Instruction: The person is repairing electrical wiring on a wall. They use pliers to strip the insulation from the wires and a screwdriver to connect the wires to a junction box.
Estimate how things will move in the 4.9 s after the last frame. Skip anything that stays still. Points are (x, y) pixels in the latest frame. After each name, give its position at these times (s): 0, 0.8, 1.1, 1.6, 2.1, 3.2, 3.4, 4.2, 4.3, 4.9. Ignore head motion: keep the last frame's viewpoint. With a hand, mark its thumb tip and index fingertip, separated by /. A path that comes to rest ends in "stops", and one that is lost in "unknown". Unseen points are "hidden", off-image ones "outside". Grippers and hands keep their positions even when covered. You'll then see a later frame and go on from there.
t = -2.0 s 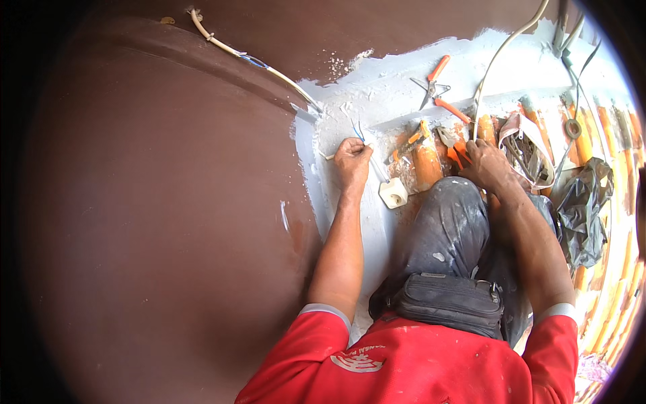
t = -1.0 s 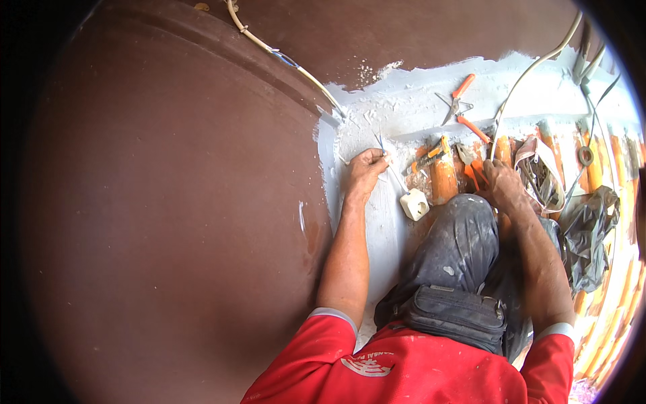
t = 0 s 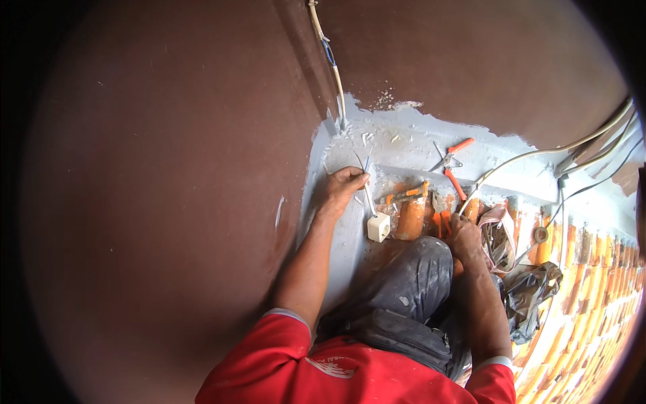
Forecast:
white socket box with short wire lead: (378, 226) (374, 224) (381, 220) (370, 214) (364, 170) (370, 132) (371, 130) (365, 136) (365, 136) (376, 121)
orange and grey combination pliers: (441, 217) (445, 216) (446, 217) (444, 217) (447, 213) (441, 169) (435, 154) (389, 76) (387, 71) (378, 64)
left hand: (367, 175)/(367, 177) (363, 175)/(367, 176) (363, 175)/(364, 177) (354, 163)/(355, 162) (337, 116)/(336, 117) (333, 86)/(337, 89) (331, 83)/(335, 85) (330, 85)/(335, 87) (330, 85)/(336, 86) (331, 81)/(339, 82)
right hand: (435, 238)/(453, 225) (439, 236)/(456, 227) (442, 235)/(458, 227) (439, 233)/(456, 228) (447, 228)/(457, 219) (439, 195)/(435, 186) (436, 182)/(430, 168) (398, 92)/(407, 91) (396, 86)/(405, 85) (390, 77)/(393, 67)

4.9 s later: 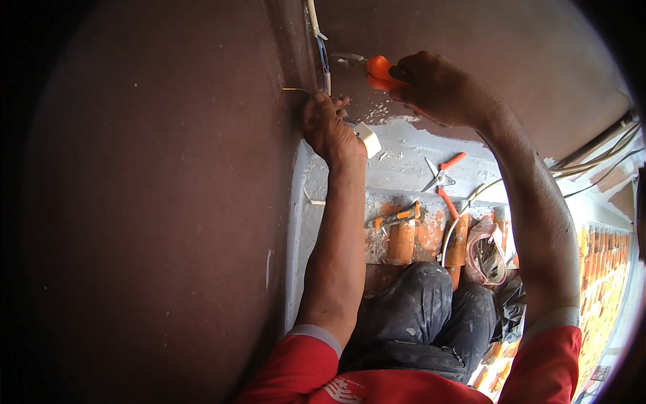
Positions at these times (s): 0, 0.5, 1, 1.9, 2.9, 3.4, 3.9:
white socket box with short wire lead: (368, 140) (364, 141) (357, 148) (313, 96) (332, 175) (330, 178) (337, 169)
orange and grey combination pliers: (380, 73) (371, 57) (373, 67) (396, 78) (435, 162) (431, 168) (385, 105)
left hand: (316, 91)/(323, 91) (319, 89)/(325, 89) (318, 93)/(323, 93) (318, 101)/(319, 98) (307, 84)/(306, 88) (296, 91)/(294, 91) (296, 88)/(295, 90)
right hand: (396, 91)/(397, 78) (395, 74)/(393, 56) (383, 87)/(392, 73) (404, 90)/(409, 99) (443, 180)/(437, 181) (439, 186)/(435, 188) (393, 123)/(397, 124)

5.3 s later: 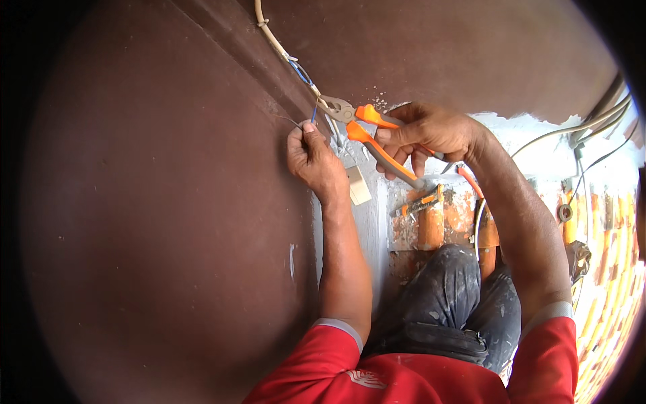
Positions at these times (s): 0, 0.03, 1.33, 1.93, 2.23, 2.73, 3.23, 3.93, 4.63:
white socket box with short wire lead: (358, 185) (364, 185) (351, 175) (304, 104) (302, 103) (308, 100) stops
orange and grey combination pliers: (363, 123) (368, 127) (366, 136) (393, 133) (361, 101) (350, 85) (354, 80) (356, 76) (397, 117)
left hand: (305, 123)/(314, 126) (307, 124)/(317, 129) (301, 112)/(301, 114) (303, 108)/(304, 108) (305, 106)/(308, 105) (307, 105)/(310, 103) stops
right hand: (376, 133)/(373, 139) (381, 136)/(373, 147) (383, 146)/(371, 160) (401, 146)/(398, 152) (371, 110)/(378, 116) (355, 87)/(367, 101) (381, 124)/(382, 89) (382, 108)/(374, 74) (403, 137)/(403, 136)

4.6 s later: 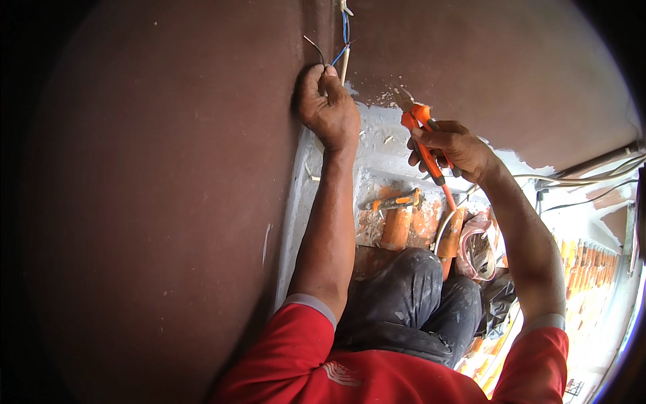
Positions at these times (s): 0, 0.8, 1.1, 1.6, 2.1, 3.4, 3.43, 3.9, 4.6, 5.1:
white socket box with short wire lead: (330, 64) (329, 64) (330, 64) (329, 69) (336, 74) (361, 132) (361, 132) (355, 124) (325, 134) (361, 67)
orange and grey combination pliers: (417, 117) (405, 54) (403, 51) (397, 57) (397, 68) (396, 59) (395, 58) (403, 44) (364, 55) (335, 77)
left hand: (328, 69)/(327, 66) (329, 72)/(330, 69) (329, 70)/(329, 67) (333, 74)/(328, 70) (339, 80)/(338, 74) (335, 74)/(337, 70) (336, 73)/(339, 69) (354, 74)/(355, 69) (358, 70)/(356, 66) (372, 88)/(368, 84)
right hand: (420, 139)/(413, 136) (430, 69)/(434, 59) (438, 64)/(435, 50) (419, 71)/(427, 65) (401, 86)/(426, 95) (434, 88)/(417, 47) (434, 84)/(414, 44) (453, 60)/(453, 46) (407, 85)/(413, 68) (324, 138)/(324, 118)

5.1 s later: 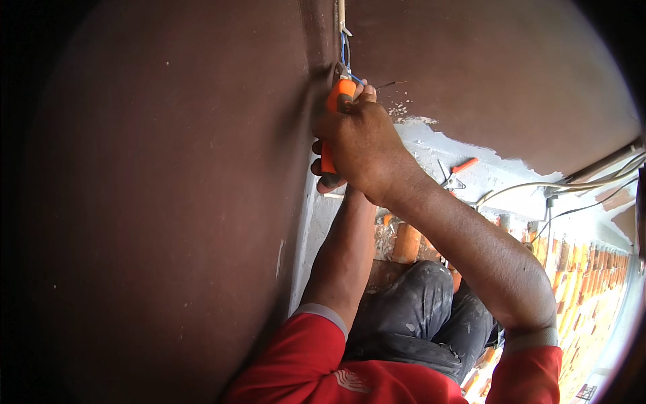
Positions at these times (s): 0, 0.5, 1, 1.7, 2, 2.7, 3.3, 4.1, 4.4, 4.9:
white socket box with short wire lead: (365, 84) (356, 86) (337, 87) (365, 161) (362, 161) (356, 167) (356, 170) (357, 170) (338, 83) (346, 80)
orange and grey combination pliers: (341, 95) (331, 102) (404, 94) (397, 95) (386, 105) (381, 97) (381, 94) (380, 78) (376, 80) (374, 79)
left hand: (377, 105)/(373, 101) (365, 112)/(360, 105) (341, 92)/(340, 91) (341, 90)/(341, 93) (345, 96)/(340, 93) (339, 97)/(335, 89) (337, 95)/(334, 93) (340, 93)/(337, 90) (341, 92)/(340, 90) (348, 90)/(346, 87)
right hand: (332, 156)/(332, 137) (328, 152)/(323, 142) (429, 122)/(417, 104) (413, 124)/(408, 113) (388, 132)/(383, 124) (385, 121)/(389, 100) (385, 114)/(387, 110) (388, 99)/(391, 97) (383, 97)/(385, 104) (383, 103)/(388, 106)

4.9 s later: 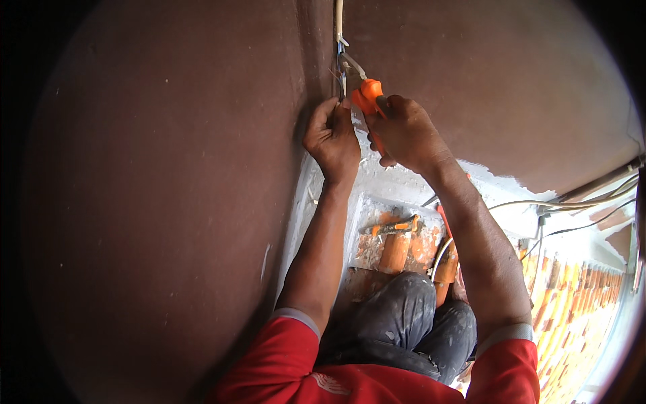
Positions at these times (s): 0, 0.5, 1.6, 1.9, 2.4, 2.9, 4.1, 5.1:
white socket box with short wire lead: (341, 94) (362, 163) (362, 166) (361, 166) (359, 168) (329, 95) (351, 167) (332, 99)
orange and grey combination pliers: (367, 95) (367, 87) (360, 88) (368, 84) (373, 78) (364, 81) (374, 75) (387, 62)
right hand: (374, 118)/(380, 121) (380, 117)/(386, 113) (362, 103)/(353, 108) (374, 98)/(375, 108) (383, 90)/(384, 89) (388, 98)/(391, 99) (383, 89)/(385, 86) (409, 76)/(396, 55)

